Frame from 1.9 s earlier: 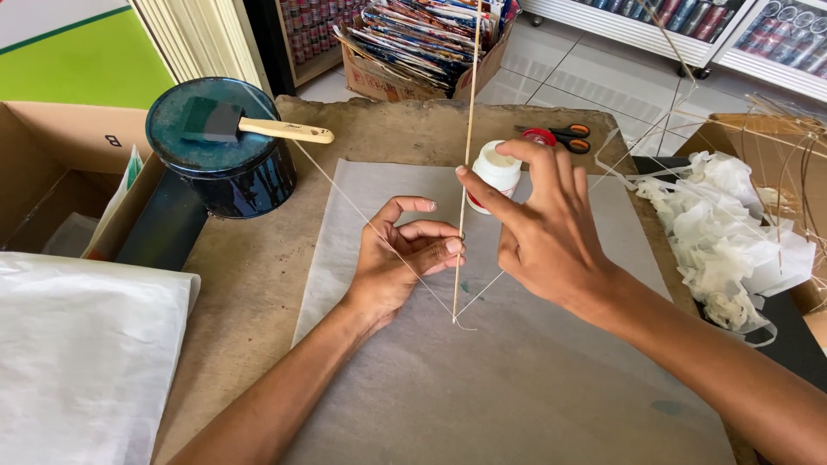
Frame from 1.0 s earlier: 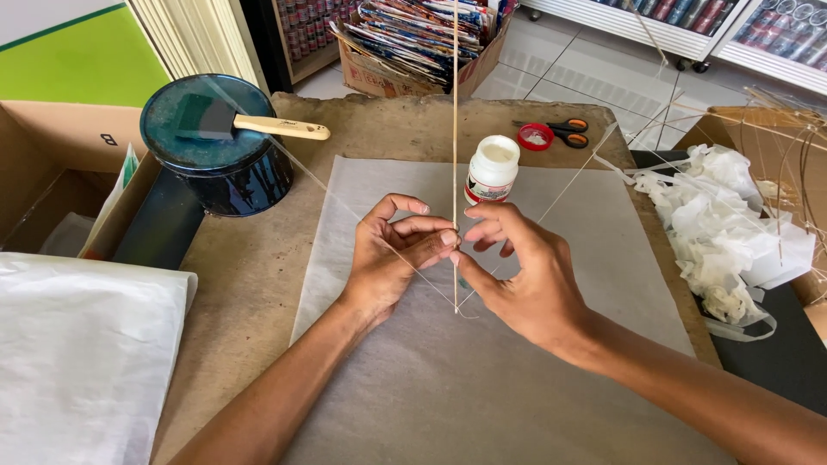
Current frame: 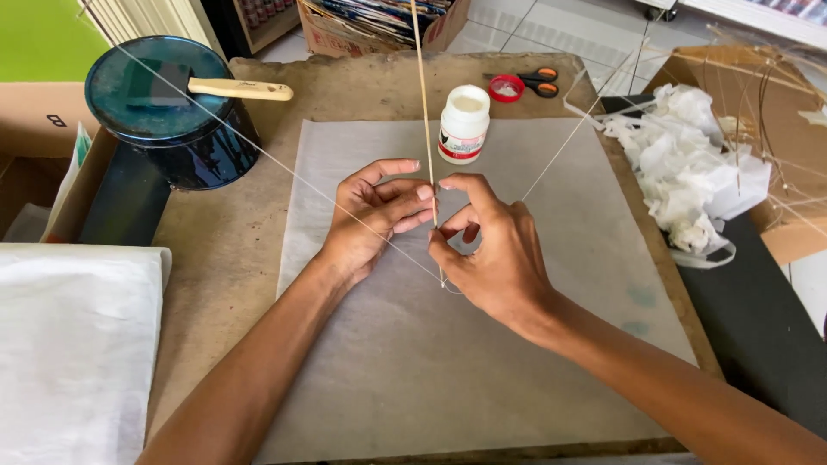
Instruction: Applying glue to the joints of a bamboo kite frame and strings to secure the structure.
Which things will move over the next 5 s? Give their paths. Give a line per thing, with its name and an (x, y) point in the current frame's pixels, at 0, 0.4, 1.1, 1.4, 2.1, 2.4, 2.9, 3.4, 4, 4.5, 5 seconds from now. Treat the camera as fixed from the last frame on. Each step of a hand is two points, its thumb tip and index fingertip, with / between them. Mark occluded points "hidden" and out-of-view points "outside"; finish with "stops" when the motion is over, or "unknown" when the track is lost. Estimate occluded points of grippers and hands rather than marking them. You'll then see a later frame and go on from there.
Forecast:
bamboo kite frame with string: (423, 88) (435, 96) (432, 105) (427, 109) (420, 103) (413, 97) (404, 97) (400, 96) (409, 92) (409, 88) (416, 93)
left hand: (430, 191)/(418, 167) (425, 178)/(431, 171) (434, 190)/(437, 180) (433, 188)/(434, 171) (419, 181)/(406, 157) (418, 180)/(390, 174) (407, 178)/(367, 181) (407, 177)/(362, 182) (408, 169)/(379, 176) (426, 189)/(426, 173) (430, 197)/(434, 183)
right hand: (438, 239)/(439, 191) (442, 246)/(431, 205) (441, 240)/(432, 211) (442, 243)/(429, 210) (408, 271)/(412, 240) (413, 263)/(416, 231) (410, 272)/(414, 254) (395, 292)/(418, 277) (411, 272)/(420, 263) (427, 244)/(429, 239) (427, 241)/(434, 223)

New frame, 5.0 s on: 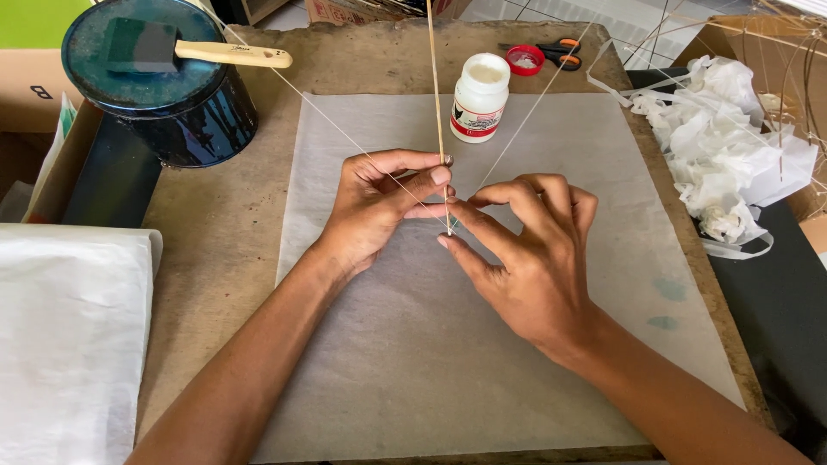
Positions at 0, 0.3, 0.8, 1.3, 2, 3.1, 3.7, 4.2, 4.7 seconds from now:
bamboo kite frame with string: (433, 54) (440, 57) (431, 69) (433, 78) (434, 66) outside outside outside outside
left hand: (446, 177)/(450, 161) (447, 180)/(454, 164) (445, 177)/(451, 164) (445, 176)/(449, 165) (448, 178)/(452, 171) (453, 107)/(459, 97) (467, 95)/(472, 85) (471, 95)/(474, 86) (469, 121)/(472, 110)
right hand: (440, 225)/(450, 205) (446, 223)/(454, 203) (446, 219)/(440, 207) (437, 237)/(438, 194) (436, 240)/(451, 205) (520, 113)/(512, 64) (465, 113)/(484, 87) (473, 106)/(491, 69) (515, 175)/(539, 136)

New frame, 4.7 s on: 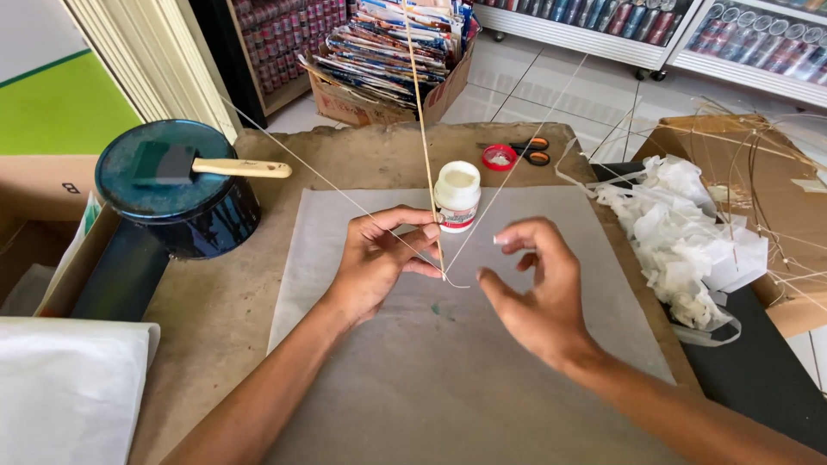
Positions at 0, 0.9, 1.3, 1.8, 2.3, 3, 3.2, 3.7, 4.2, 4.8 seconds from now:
bamboo kite frame with string: (420, 114) (413, 142) (415, 147) (414, 147) (418, 146) (427, 147) (425, 147) (416, 150) (414, 149) (408, 148)
left hand: (438, 230)/(442, 219) (427, 265)/(434, 257) (428, 262)/(435, 257) (425, 263)/(432, 256) (419, 263)/(434, 254) (415, 272)/(436, 261) (415, 268)/(434, 260) (418, 277)/(431, 259) (424, 272)/(430, 258) (422, 268)/(428, 258)
right hand: (483, 274)/(500, 242) (430, 299)/(436, 270) (430, 300)/(432, 272) (430, 303)/(430, 281) (427, 302)/(429, 263) (419, 309)/(429, 261) (419, 307)/(426, 284) (420, 307)/(433, 313) (414, 318)/(430, 309) (412, 329)/(430, 325)

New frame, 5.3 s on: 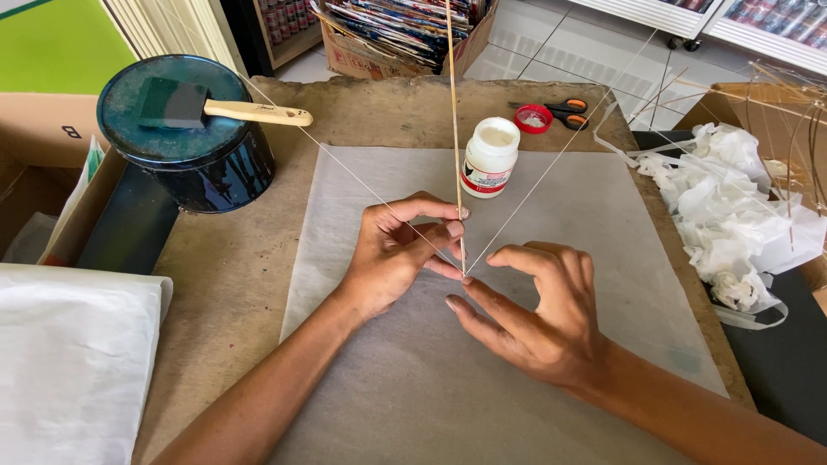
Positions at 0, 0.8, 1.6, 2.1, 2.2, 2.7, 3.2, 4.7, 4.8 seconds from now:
bamboo kite frame with string: (454, 93) (449, 94) (426, 62) (421, 44) (424, 48) (431, 58) (425, 53) (429, 72) (430, 72)
left hand: (459, 234)/(467, 219) (460, 229)/(465, 220) (450, 205)/(457, 196) (447, 189)/(452, 175) (448, 192)/(453, 178) (452, 199)/(457, 185) (451, 199)/(456, 184) (454, 204)/(461, 193) (455, 205)/(460, 192)
right hand: (453, 291)/(471, 284) (453, 289)/(474, 285) (471, 249)/(503, 222) (483, 164)/(501, 130) (477, 165)/(498, 139) (468, 166)/(490, 149) (491, 182)/(517, 144) (483, 271)/(471, 249) (486, 269)/(472, 246)

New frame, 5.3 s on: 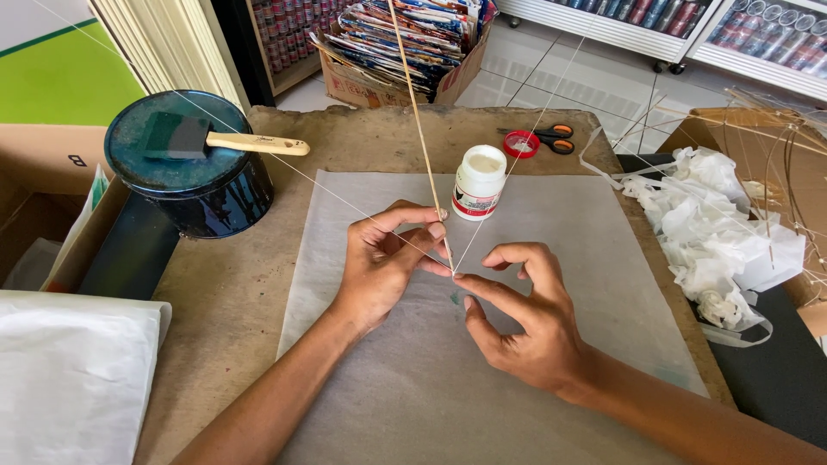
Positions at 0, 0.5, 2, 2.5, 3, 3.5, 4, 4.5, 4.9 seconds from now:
bamboo kite frame with string: (416, 110) (413, 108) (422, 112) (430, 113) (432, 115) (437, 115) (444, 116) (457, 118) (454, 117)
left hand: (442, 231)/(446, 219) (441, 230)/(445, 218) (445, 237)/(449, 225) (451, 246)/(458, 231) (454, 248)/(461, 240) (455, 251)/(463, 244) (456, 253)/(464, 243) (458, 260)/(467, 249) (461, 260)/(468, 251)
right hand: (476, 296)/(459, 281) (480, 294)/(463, 283) (485, 298)/(459, 287) (486, 290)/(463, 264) (492, 292)/(466, 258) (496, 294)/(466, 253) (496, 287)/(467, 242) (493, 276)/(475, 211) (506, 247)/(503, 201)

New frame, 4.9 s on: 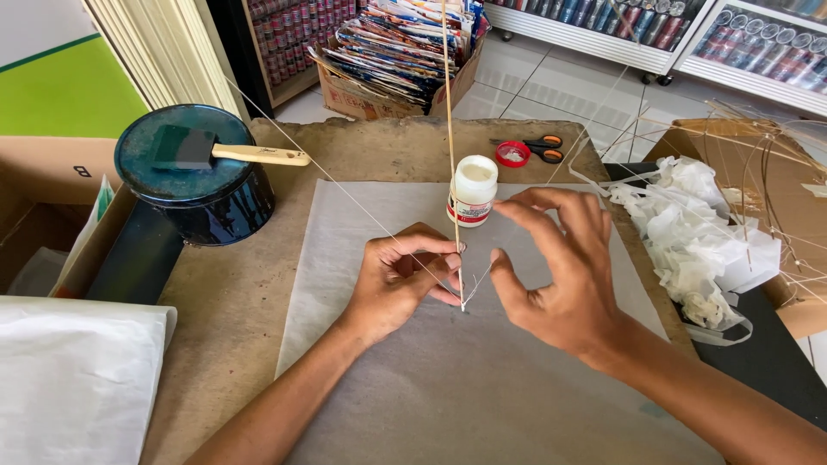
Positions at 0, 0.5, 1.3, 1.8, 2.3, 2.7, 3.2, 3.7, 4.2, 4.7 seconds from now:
white glue jar with red label: (472, 191) (472, 191) (475, 188) (486, 156) (482, 146) (483, 143) (483, 146) (483, 146) (486, 141) (485, 180)
right hand: (499, 249)/(495, 206) (510, 221)/(505, 211) (449, 214)/(512, 161) (464, 177)/(520, 129) (470, 166)/(516, 119) (465, 167)/(521, 116) (537, 207)/(562, 185) (479, 181)/(509, 135) (471, 155)/(519, 113) (467, 196)/(519, 143)

